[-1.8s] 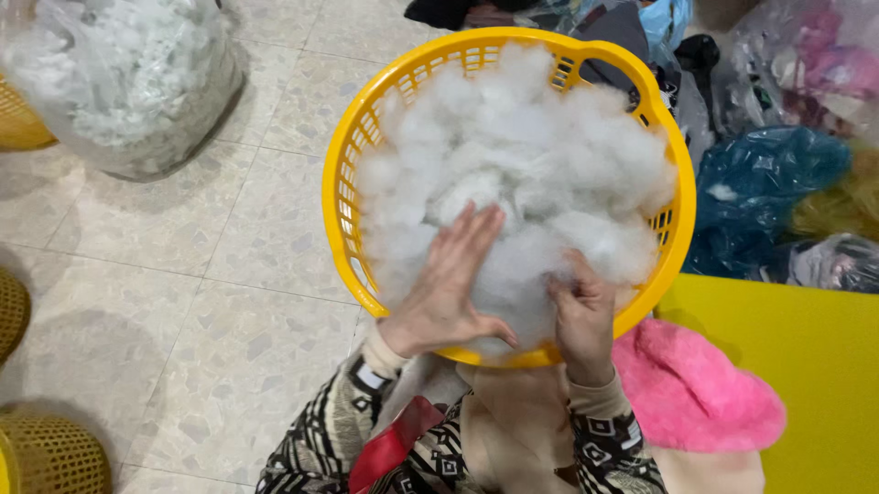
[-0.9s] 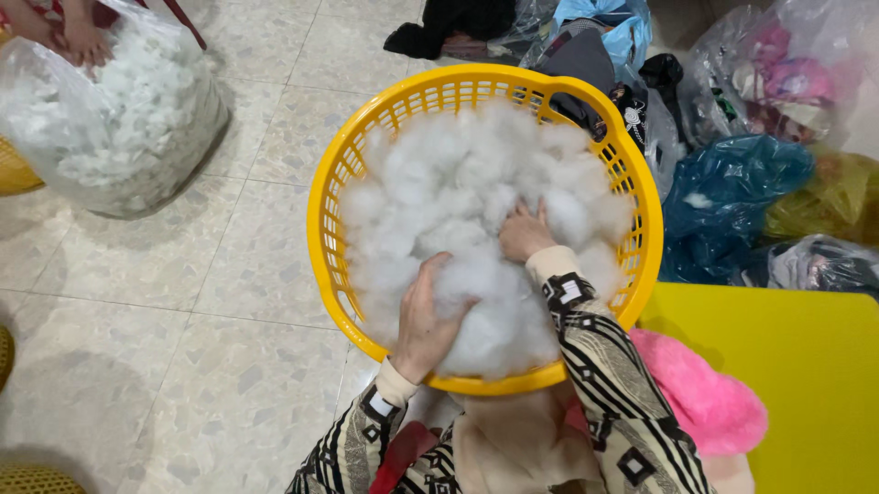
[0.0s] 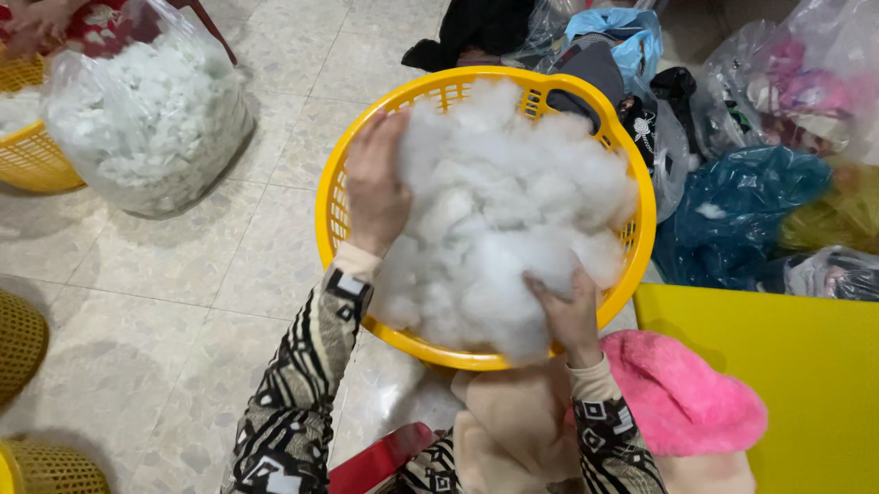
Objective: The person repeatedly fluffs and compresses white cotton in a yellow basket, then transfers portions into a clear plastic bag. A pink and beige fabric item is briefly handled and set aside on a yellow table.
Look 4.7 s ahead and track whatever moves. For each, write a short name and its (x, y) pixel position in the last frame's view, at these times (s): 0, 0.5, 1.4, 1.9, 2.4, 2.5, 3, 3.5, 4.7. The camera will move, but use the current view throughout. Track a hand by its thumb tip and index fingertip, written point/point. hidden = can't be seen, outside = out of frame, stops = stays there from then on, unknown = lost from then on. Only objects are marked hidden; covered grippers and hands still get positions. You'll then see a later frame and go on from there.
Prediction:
white cotton stuffing: (494, 222) (500, 212) (499, 209) (509, 210) (502, 225) (499, 228) (503, 225) (487, 237) (476, 217)
left hand: (390, 169)/(400, 115) (491, 238)/(479, 176) (470, 308)/(476, 298) (543, 275)/(544, 214) (446, 210)/(451, 166) (467, 214)/(477, 165) (471, 185)/(481, 171) (489, 264)/(501, 205) (446, 313)/(410, 231)
right hand: (530, 280)/(538, 259) (538, 271)/(568, 247) (649, 227)/(647, 235) (592, 241)/(567, 208) (658, 216)/(652, 208) (593, 216)/(596, 217) (671, 200)/(688, 216) (505, 266)/(522, 212) (468, 287)/(457, 264)

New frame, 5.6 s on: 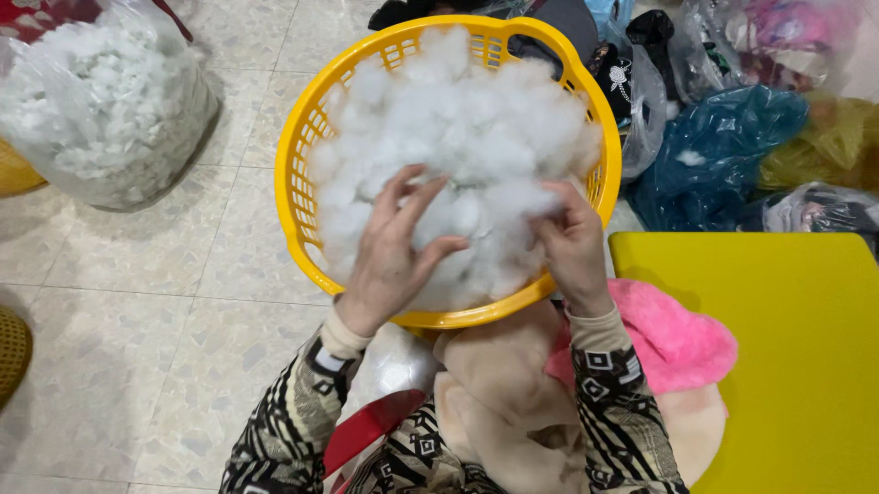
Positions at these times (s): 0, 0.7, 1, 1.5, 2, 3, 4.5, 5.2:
white cotton stuffing: (453, 167) (455, 181) (448, 188) (455, 179) (442, 186) (449, 183) (469, 196) (453, 201)
left hand: (456, 246)/(437, 185) (474, 198)/(449, 180) (464, 212)/(450, 196) (443, 169)/(448, 116) (391, 294)/(408, 259) (481, 264)/(471, 226) (479, 218)/(483, 181) (398, 268)/(394, 257)
right hand: (529, 215)/(529, 193) (480, 186)/(488, 150) (478, 209)/(482, 182) (505, 194)/(520, 135) (487, 209)/(505, 132) (482, 230)/(484, 235) (497, 227)/(510, 186) (471, 270)/(482, 208)

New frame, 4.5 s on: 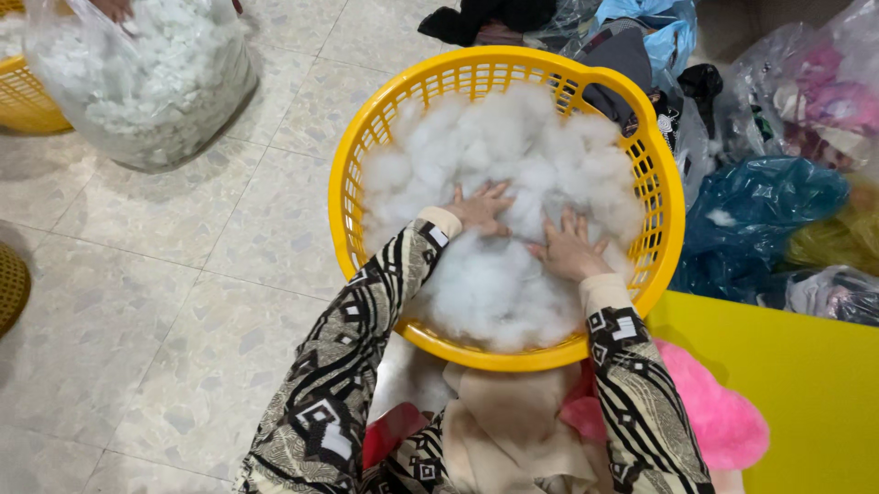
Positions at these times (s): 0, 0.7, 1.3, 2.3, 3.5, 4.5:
left hand: (510, 237)/(517, 200) (437, 278)/(434, 267) (492, 293)/(484, 234) (452, 294)/(408, 225) (483, 286)/(467, 267) (385, 198)/(390, 200)
right hand: (527, 248)/(544, 208) (509, 290)/(530, 231) (504, 282)/(514, 249) (507, 261)/(537, 218) (537, 281)/(543, 277) (531, 286)/(552, 263)

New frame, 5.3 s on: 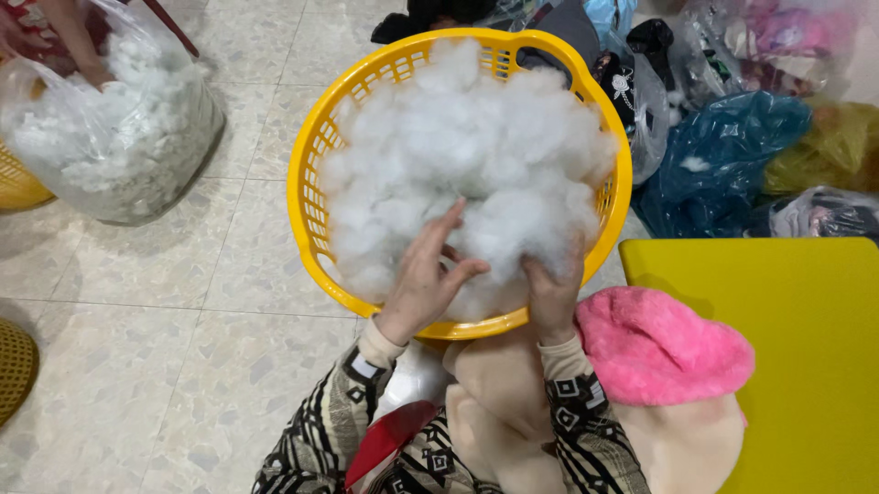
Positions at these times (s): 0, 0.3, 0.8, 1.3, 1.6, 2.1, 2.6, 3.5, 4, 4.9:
white cotton stuffing: (464, 181) (471, 187) (465, 188) (465, 178) (463, 188) (473, 187) (461, 188) (467, 196) (447, 190) (464, 206)
left hand: (471, 258)/(462, 218) (433, 239)/(442, 225) (439, 278)/(437, 244) (429, 247)/(437, 230) (383, 235)/(371, 185) (457, 236)/(450, 191) (458, 286)/(465, 249) (384, 273)/(349, 225) (415, 277)/(371, 215) (394, 271)/(398, 242)
right hand: (521, 255)/(555, 219) (506, 266)/(515, 244) (540, 238)/(567, 214) (530, 246)/(574, 216) (537, 250)/(578, 217) (554, 253)/(571, 225) (494, 257)/(488, 253) (471, 281)/(463, 244) (472, 271)/(458, 195) (577, 135)/(592, 118)

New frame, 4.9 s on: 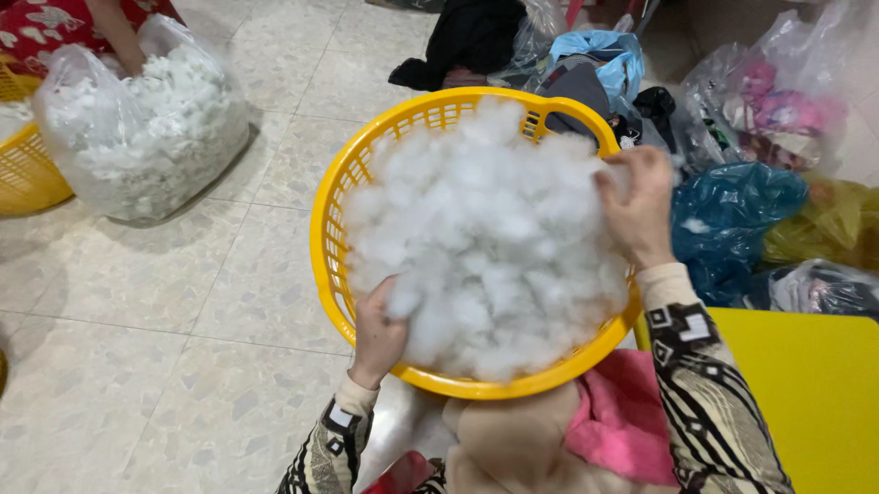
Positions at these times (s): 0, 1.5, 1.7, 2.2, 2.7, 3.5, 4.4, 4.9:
white cotton stuffing: (483, 240) (486, 237) (483, 247) (476, 257) (496, 238) (487, 247) (483, 239) (481, 232)
left hand: (410, 302)/(416, 272) (401, 211)/(431, 207) (481, 182)/(475, 137) (491, 269)/(487, 223) (508, 228)/(514, 182) (424, 153)/(429, 140) (489, 240)/(477, 180) (470, 291)/(453, 252)
right hand: (598, 179)/(613, 163) (522, 304)/(513, 284) (589, 287)/(589, 264) (594, 287)/(599, 261) (543, 287)/(621, 229) (582, 322)/(580, 299) (591, 307)/(603, 283) (481, 363)/(464, 342)

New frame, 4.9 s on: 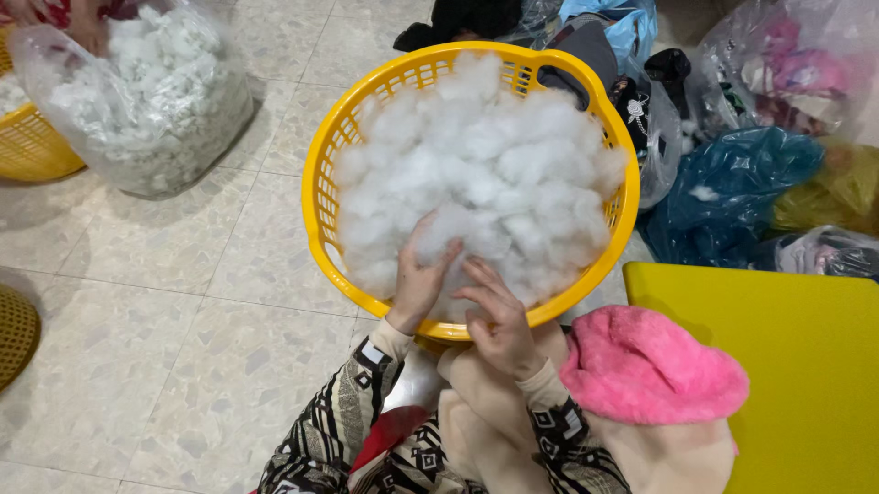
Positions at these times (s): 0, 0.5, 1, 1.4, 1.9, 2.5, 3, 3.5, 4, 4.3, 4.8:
white cotton stuffing: (474, 189) (472, 186) (477, 201) (465, 206) (472, 200) (470, 192) (474, 199) (463, 213) (473, 198) (465, 195) (475, 193)
left hand: (462, 245)/(447, 209) (459, 298)/(473, 254) (438, 280)/(443, 253) (342, 232)/(382, 208) (354, 232)/(374, 203) (411, 250)/(420, 211) (401, 243)/(409, 258) (387, 253)/(384, 235) (367, 249)/(375, 218) (373, 243)/(379, 211) (438, 264)/(451, 251)
right hand: (471, 314)/(455, 292) (485, 283)/(478, 269) (666, 212)/(658, 224) (491, 259)/(504, 225) (518, 234)/(545, 173) (443, 274)/(433, 236) (619, 231)/(610, 194) (487, 254)/(501, 226) (515, 222)/(558, 155) (529, 217)/(570, 147) (486, 294)/(461, 263)

